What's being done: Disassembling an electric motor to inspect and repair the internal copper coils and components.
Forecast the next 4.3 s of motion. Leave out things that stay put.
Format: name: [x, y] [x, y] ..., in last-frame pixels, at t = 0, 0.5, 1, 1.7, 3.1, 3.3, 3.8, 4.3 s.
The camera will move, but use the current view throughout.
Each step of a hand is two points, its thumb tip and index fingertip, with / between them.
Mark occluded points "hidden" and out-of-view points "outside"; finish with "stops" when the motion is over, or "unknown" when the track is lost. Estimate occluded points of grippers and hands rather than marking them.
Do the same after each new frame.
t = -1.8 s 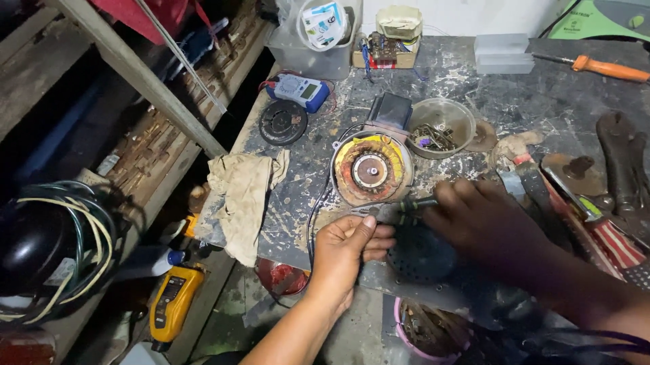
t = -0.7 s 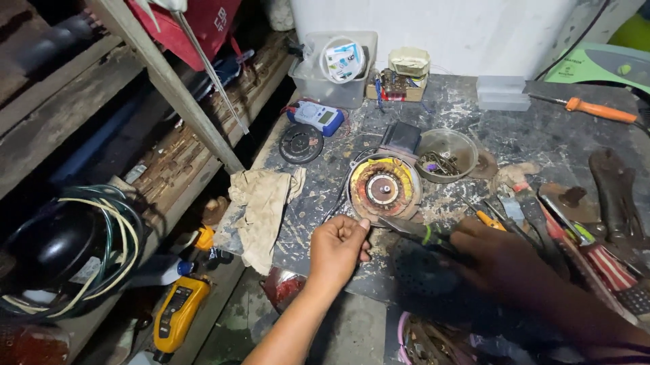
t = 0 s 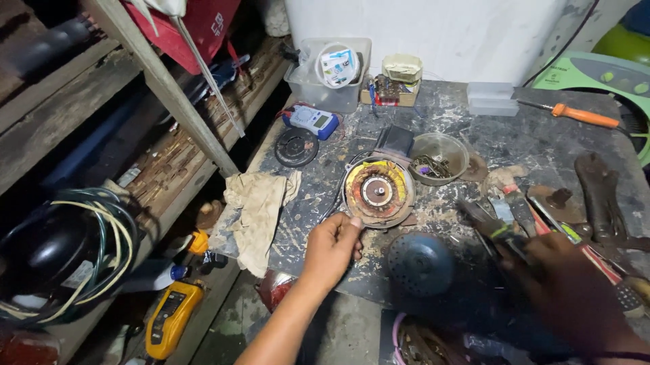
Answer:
green and black handled pliers: [503, 235] [534, 221] hidden hidden hidden hidden [526, 254] [526, 254]
thin metal pin: hidden hidden hidden hidden [439, 157] [445, 162] [386, 228] [367, 234]
left hand: [358, 224]/[357, 236] [356, 227]/[354, 236] [354, 226]/[351, 237] [356, 229]/[353, 239] [353, 229]/[352, 233] [350, 231]/[351, 230] [354, 251]/[356, 245] [362, 252]/[361, 242]
right hand: [513, 269]/[529, 267] [530, 253]/[555, 241] [444, 162]/[445, 167] [441, 167]/[442, 165] [443, 153]/[442, 150] [451, 169]/[448, 161] [398, 228]/[400, 220] [378, 233]/[381, 224]

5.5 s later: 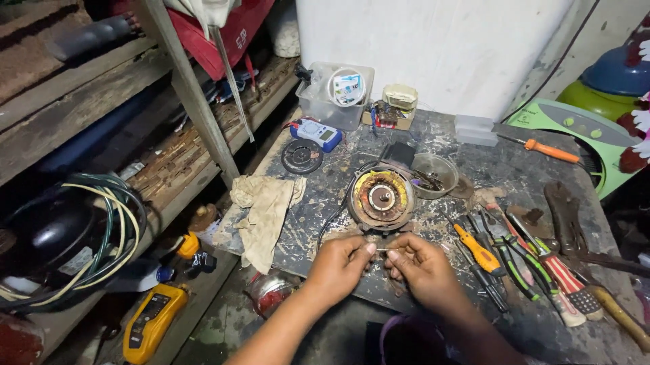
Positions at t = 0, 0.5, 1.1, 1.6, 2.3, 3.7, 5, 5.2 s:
thin metal pin: [381, 250] [379, 249] [378, 249] [377, 248] [374, 235] hidden hidden [369, 231]
left hand: [371, 249]/[368, 263] [369, 253]/[371, 255] [361, 242]/[366, 262] [365, 243]/[366, 249] [367, 243]/[365, 245] [358, 237]/[361, 234] [364, 238]/[368, 232] [363, 239]/[367, 231]
right hand: [392, 258]/[389, 253] [390, 254]/[386, 258] [383, 260]/[380, 251] [381, 257]/[378, 254] [385, 240]/[384, 235] [372, 228]/[373, 232] [381, 233]/[390, 235] [383, 234]/[390, 237]

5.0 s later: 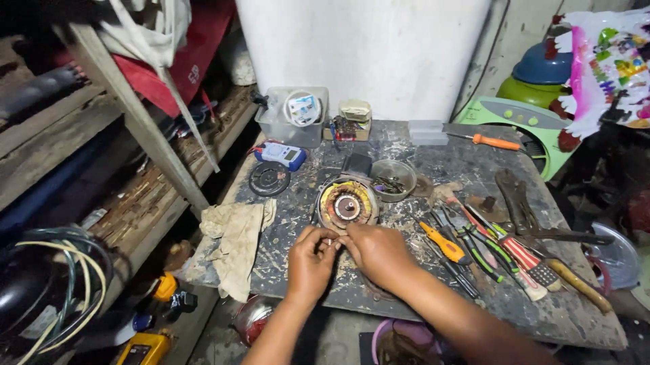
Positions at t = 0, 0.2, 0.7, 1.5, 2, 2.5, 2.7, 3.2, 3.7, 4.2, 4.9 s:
yellow-handled screwdriver: [442, 242] [442, 242] [442, 242] [442, 242] [442, 242] [442, 242] [442, 242] [442, 242] [443, 222] [378, 244] [361, 238]
thin metal pin: hidden [337, 240] [339, 240] [347, 248] [352, 254] [355, 262] [356, 260] [348, 260] hidden hidden hidden
left hand: [335, 247]/[337, 241] [334, 248]/[336, 240] [336, 248]/[337, 241] [332, 250]/[336, 242] [346, 260]/[349, 253] [351, 266]/[352, 259] [352, 263]/[353, 262] [340, 255]/[346, 257] [301, 230]/[312, 235] [297, 179]/[308, 182] [321, 169]/[325, 167]
right hand: [349, 240]/[358, 241] [350, 240]/[358, 242] [350, 244]/[347, 243] [339, 241]/[342, 247] [359, 260]/[356, 253] [361, 268]/[357, 286] [361, 268]/[352, 285] [388, 251]/[391, 256] [447, 239]/[453, 226] [394, 257]/[385, 238] [360, 239]/[359, 230]

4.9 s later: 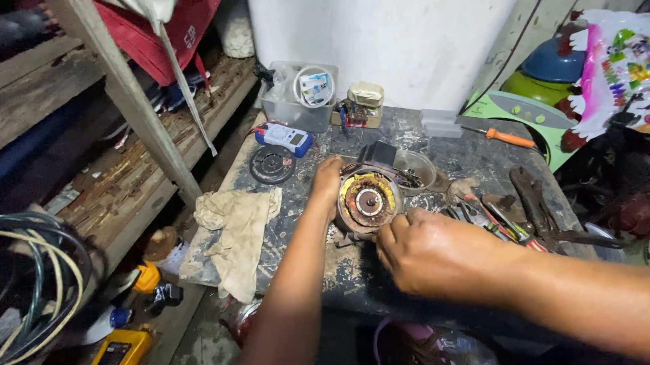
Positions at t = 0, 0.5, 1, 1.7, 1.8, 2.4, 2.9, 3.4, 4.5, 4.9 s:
yellow-handled screwdriver: [399, 246] [384, 240] [392, 241] [404, 243] [406, 246] [433, 256] [470, 286] [522, 238] [538, 220] [568, 224]
thin metal pin: hidden hidden hidden hidden hidden hidden [311, 169] [350, 252] [408, 270] [412, 268]
left hand: [337, 162]/[339, 159] [333, 166]/[346, 173] [330, 168]/[343, 176] [328, 169]/[342, 176] [327, 170]/[341, 176] [322, 170]/[336, 172] [314, 179]/[321, 188] [355, 261]/[355, 259] [415, 280]/[416, 277] [421, 279]/[422, 274]
right hand: [401, 248]/[399, 236] [410, 259]/[416, 251] [398, 252]/[399, 249] [419, 249]/[411, 239] [423, 251]/[413, 238] [423, 261]/[419, 249] [429, 292]/[427, 269] [493, 255]/[497, 235] [492, 261]/[491, 249] [485, 281]/[484, 271]

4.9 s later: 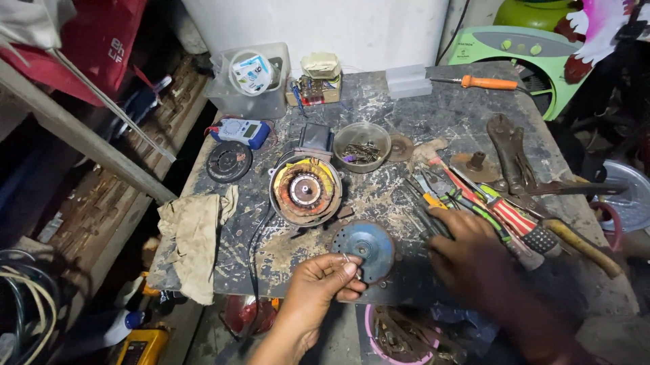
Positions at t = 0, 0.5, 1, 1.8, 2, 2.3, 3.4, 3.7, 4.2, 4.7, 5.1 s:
round plastic tub of screws: [362, 148] [362, 148] [362, 148] [362, 148] [362, 148] [362, 148] [362, 148] [362, 148] [362, 149] [383, 174] [386, 245]
thin metal pin: [346, 259] [368, 263] [374, 275] [374, 269] [379, 272] [377, 271] [379, 269] [373, 267] hidden hidden hidden
left hand: [353, 269]/[359, 263] [374, 271]/[379, 265] [368, 268]/[375, 259] [363, 272]/[364, 255] [367, 277]/[369, 264] [366, 276]/[366, 263] [366, 270]/[367, 271] [366, 268]/[363, 262] [350, 257]/[348, 236] [349, 256]/[355, 246] [350, 265]/[356, 253]
right hand: [435, 260]/[432, 249] [379, 288]/[379, 274] [387, 292]/[385, 286] [390, 284]/[387, 281] [398, 272]/[387, 277] [394, 278]/[387, 282] [393, 274]/[392, 289] [388, 272]/[385, 281] [378, 144]/[392, 132] [410, 162]/[409, 148] [418, 228]/[414, 209]

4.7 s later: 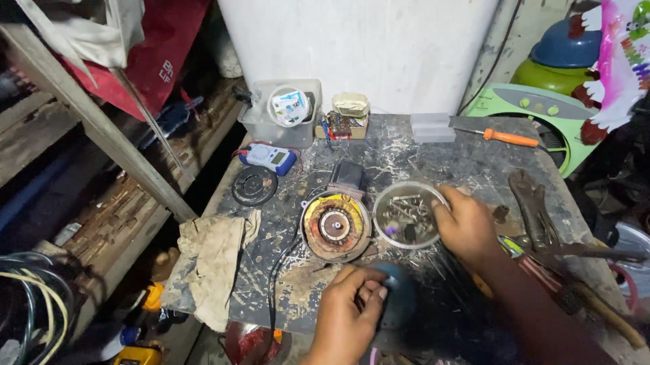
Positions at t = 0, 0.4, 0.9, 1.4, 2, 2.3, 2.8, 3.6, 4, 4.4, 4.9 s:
round plastic tub of screws: [410, 215] [416, 291] [404, 317] [402, 321] [400, 316] [401, 317] [399, 317] [396, 318] [403, 318] [416, 203] [381, 172]
left hand: [378, 296]/[385, 286] [382, 305]/[388, 294] [379, 325]/[389, 314] [378, 316]/[384, 304] [359, 312]/[364, 293] [371, 304]/[366, 292] [356, 318]/[358, 304] [367, 304]/[362, 295] [377, 297]/[373, 287] [325, 277]/[324, 276] [302, 256]/[300, 256]
right hand: [438, 207]/[437, 193] [447, 274]/[443, 254] [430, 298]/[421, 277] [425, 307]/[413, 286] [428, 306]/[419, 284] [427, 308]/[416, 285] [427, 308]/[417, 285] [422, 313]/[413, 287] [427, 306]/[420, 282] [451, 203]/[447, 198] [408, 174]/[414, 171]

